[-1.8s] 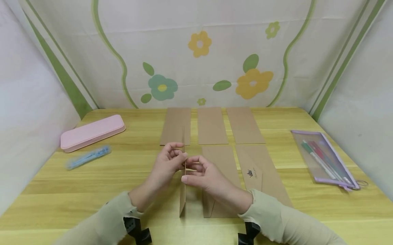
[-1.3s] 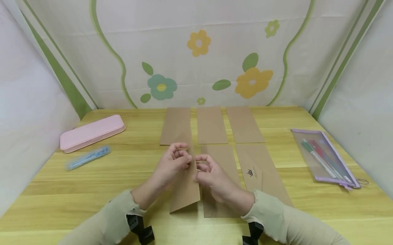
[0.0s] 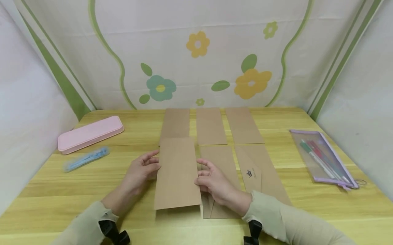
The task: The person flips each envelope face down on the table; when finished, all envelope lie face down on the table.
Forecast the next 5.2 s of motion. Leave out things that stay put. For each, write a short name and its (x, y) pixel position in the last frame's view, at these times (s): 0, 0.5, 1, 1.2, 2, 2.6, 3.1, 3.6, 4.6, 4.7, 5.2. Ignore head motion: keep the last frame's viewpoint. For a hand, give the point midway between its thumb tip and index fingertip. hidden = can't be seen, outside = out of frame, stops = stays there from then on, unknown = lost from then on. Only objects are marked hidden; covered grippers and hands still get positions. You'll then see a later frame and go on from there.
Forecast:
brown kraft envelope: (177, 171) (174, 176) (171, 179) stops
brown kraft envelope: (219, 178) (219, 178) (219, 178) (219, 178) (219, 178) (219, 178) (219, 178) (220, 179) (219, 175) (218, 173) (218, 169)
left hand: (158, 160) (157, 165) (155, 170) (156, 170) (167, 160) (194, 163) (200, 165) (205, 166) (201, 159) (202, 157) (205, 153)
right hand: (195, 172) (190, 176) (186, 179) (186, 179) (198, 169) (228, 162) (239, 163) (238, 161) (235, 164) (233, 164) (229, 163)

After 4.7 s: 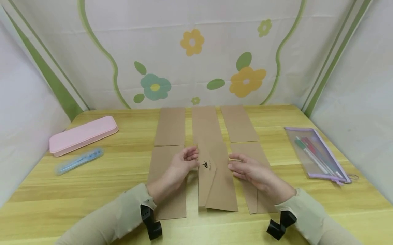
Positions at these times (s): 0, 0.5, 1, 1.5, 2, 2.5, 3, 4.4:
brown kraft envelope: (215, 172) (215, 168) (213, 165) (214, 166) (216, 168) (218, 168) (216, 165) (214, 158)
left hand: (198, 156) (201, 152) (204, 146) (208, 144) (211, 144) (217, 145) (216, 149) (194, 150)
right hand: (230, 162) (225, 162) (219, 162) (214, 162) (216, 161) (220, 160) (226, 161) (232, 158)

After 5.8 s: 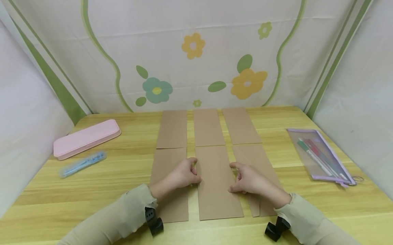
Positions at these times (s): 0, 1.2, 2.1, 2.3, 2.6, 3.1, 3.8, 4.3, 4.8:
brown kraft envelope: (259, 176) (259, 176) (259, 176) (259, 176) (258, 176) (258, 174) (256, 171) stops
left hand: (198, 171) (231, 165) (243, 166) (242, 165) (241, 165) (240, 162) (243, 155) (244, 151) (249, 149)
right hand: (230, 178) (254, 163) (281, 163) (281, 164) (280, 165) (277, 168) (267, 167) (260, 168) (255, 169)

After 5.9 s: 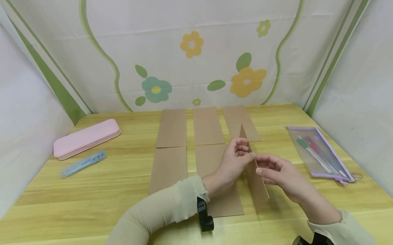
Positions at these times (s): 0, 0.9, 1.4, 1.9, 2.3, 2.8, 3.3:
brown kraft envelope: (254, 169) (256, 167) (258, 154) (258, 153) (260, 161) (258, 171) (258, 174)
left hand: (254, 149) (257, 154) (238, 149) (237, 149) (240, 153) (240, 159) (240, 164)
right hand: (258, 164) (270, 159) (280, 154) (281, 154) (276, 157) (272, 168) (272, 172)

